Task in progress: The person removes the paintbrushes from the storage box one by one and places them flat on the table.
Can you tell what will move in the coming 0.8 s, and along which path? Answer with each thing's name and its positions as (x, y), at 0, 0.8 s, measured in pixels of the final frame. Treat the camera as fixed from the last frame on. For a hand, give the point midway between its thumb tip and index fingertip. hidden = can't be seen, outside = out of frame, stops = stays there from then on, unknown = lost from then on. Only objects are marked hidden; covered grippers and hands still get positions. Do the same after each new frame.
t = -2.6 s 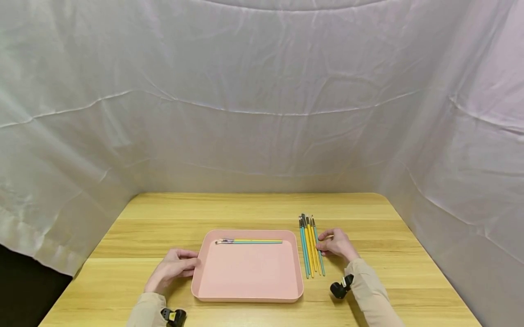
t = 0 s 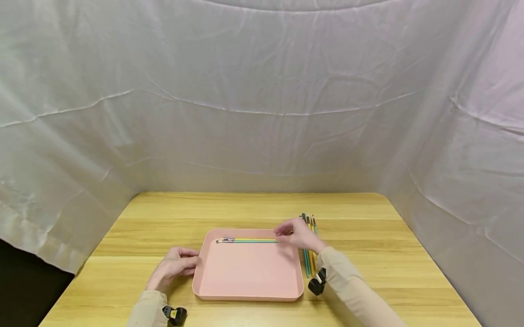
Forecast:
right hand: (277, 236) (254, 241)

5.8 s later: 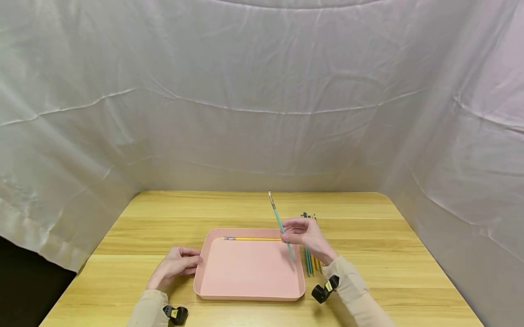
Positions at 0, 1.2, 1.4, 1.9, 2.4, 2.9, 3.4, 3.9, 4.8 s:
teal paintbrush: (282, 228) (326, 233) (329, 236) (330, 240) (328, 241) (325, 243) stops
right hand: (283, 232) (324, 234) (328, 234) (329, 237) (327, 239) (325, 241) stops

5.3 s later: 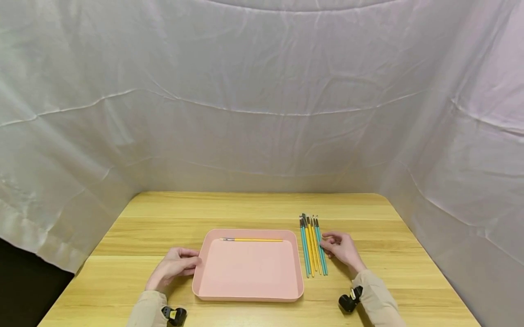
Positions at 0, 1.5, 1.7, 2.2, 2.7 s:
right hand: (322, 240) (279, 234) (276, 236) (272, 238) (267, 241)

